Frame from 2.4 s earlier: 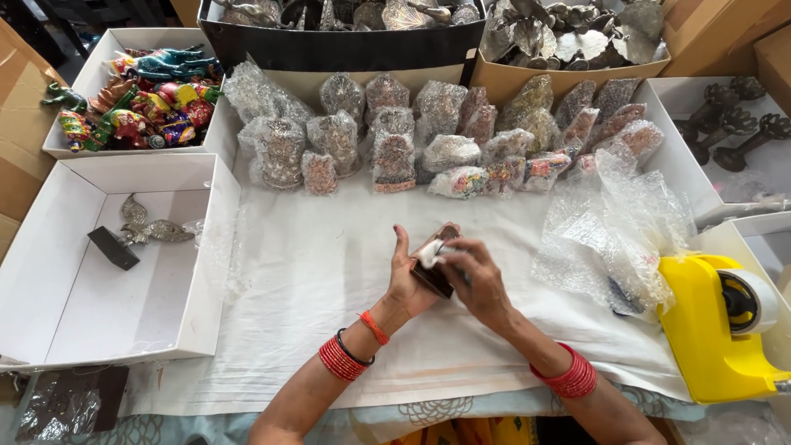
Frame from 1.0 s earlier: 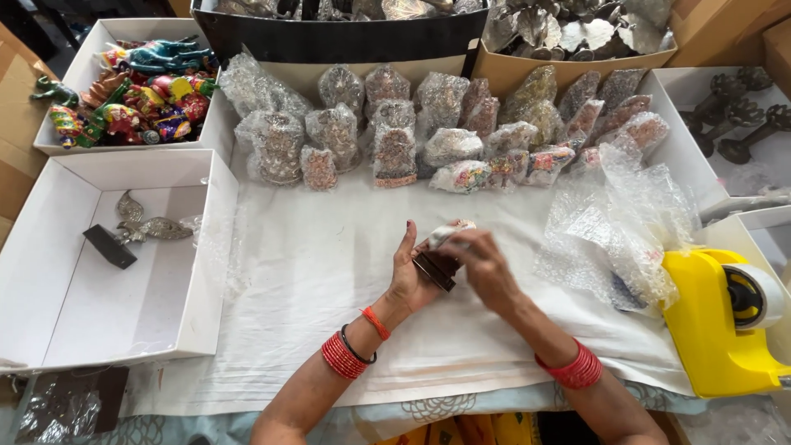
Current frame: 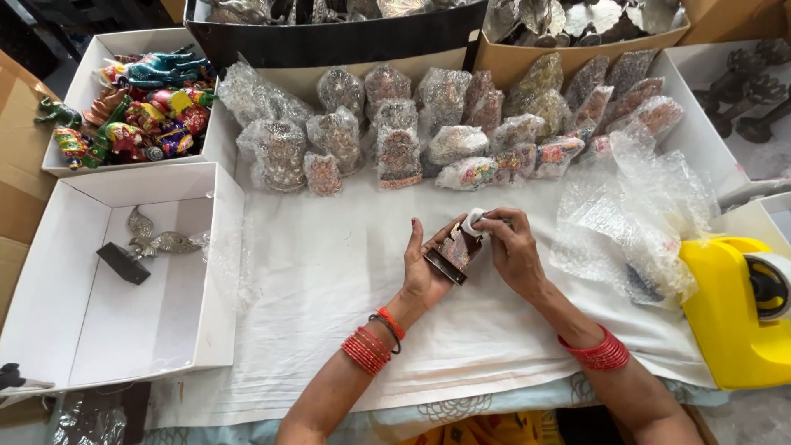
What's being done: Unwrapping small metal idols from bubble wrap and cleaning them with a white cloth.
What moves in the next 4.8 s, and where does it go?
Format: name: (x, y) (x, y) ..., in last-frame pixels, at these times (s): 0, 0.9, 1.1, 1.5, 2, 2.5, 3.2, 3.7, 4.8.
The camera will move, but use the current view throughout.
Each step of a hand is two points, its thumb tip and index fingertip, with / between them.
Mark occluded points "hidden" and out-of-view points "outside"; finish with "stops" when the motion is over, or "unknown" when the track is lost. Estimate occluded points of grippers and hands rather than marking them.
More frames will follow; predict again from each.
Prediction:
small copper idol: (455, 250) (452, 241) (453, 240) (452, 232) (440, 228) (444, 224) (442, 224) (445, 223) (452, 233)
small white cloth: (473, 222) (457, 238) (463, 229) (440, 249) (441, 257) (435, 262) (437, 256) hidden (464, 261)
left hand: (412, 217)/(467, 216) (403, 215)/(460, 213) (404, 215)/(461, 210) (407, 218)/(449, 204) (398, 216)/(440, 201) (405, 217)/(448, 205) (402, 217)/(446, 206) (402, 215)/(447, 204) (411, 215)/(455, 204)
right hand: (492, 232)/(478, 225) (462, 252)/(465, 241) (472, 240)/(479, 228) (451, 266)/(451, 248) (470, 270)/(444, 254) (452, 265)/(434, 253) (453, 262)/(440, 253) (446, 267)/(430, 256) (487, 274)/(475, 263)

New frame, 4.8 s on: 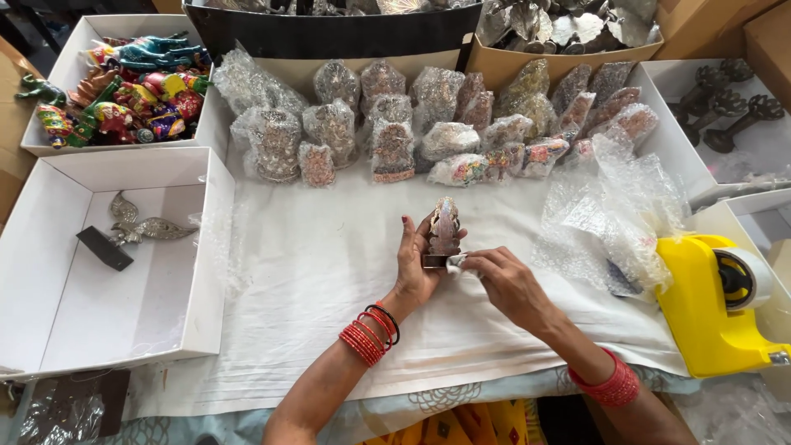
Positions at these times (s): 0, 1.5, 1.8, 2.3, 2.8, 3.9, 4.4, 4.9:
small white cloth: (455, 262) (444, 207) (446, 248) (431, 253) (428, 247) (471, 218) (454, 239) (444, 226)
left hand: (403, 216)/(446, 207) (401, 215)/(442, 207) (401, 215)/(444, 206) (405, 216)/(446, 209) (400, 215)/(443, 207) (437, 221)/(444, 207) (426, 215)/(436, 210) (407, 212)/(453, 211)
right hand: (477, 275)/(465, 263) (462, 216)/(449, 206) (461, 260)/(449, 249) (445, 259)/(437, 251) (443, 248)/(434, 243) (477, 219)/(472, 205) (454, 244)/(449, 229) (461, 242)/(446, 230)

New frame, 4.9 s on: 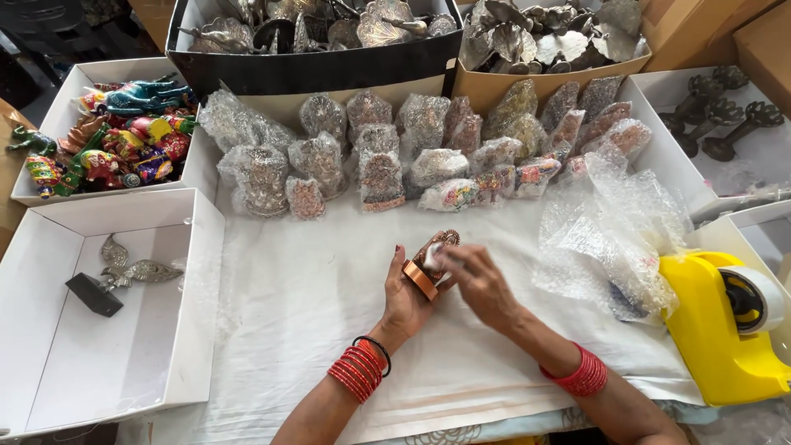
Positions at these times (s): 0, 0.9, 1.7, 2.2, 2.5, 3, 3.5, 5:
small white cloth: (434, 256) (446, 242) (423, 267) (429, 260) (461, 230) (453, 230) (466, 223) (464, 227)
right hand: (452, 271)/(435, 260) (466, 248)/(456, 234) (437, 281)/(425, 265) (448, 269)/(438, 256) (471, 242)/(452, 230) (467, 250)/(446, 234) (483, 245)/(458, 225) (470, 243)/(457, 231)

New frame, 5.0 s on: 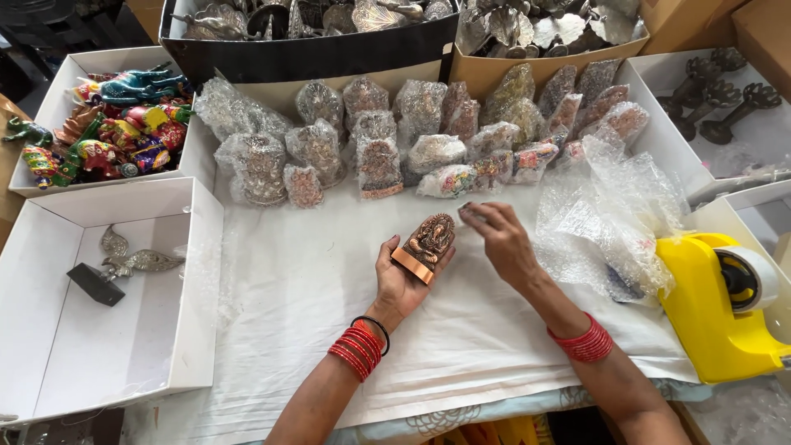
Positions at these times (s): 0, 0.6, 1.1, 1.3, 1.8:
small white cloth: (468, 213) (451, 223) (442, 237) (439, 233) (446, 222)
right hand: (474, 229)/(461, 217) (476, 227)/(454, 218) (460, 243)/(438, 232) (446, 253)/(430, 244) (456, 240)/(443, 229)

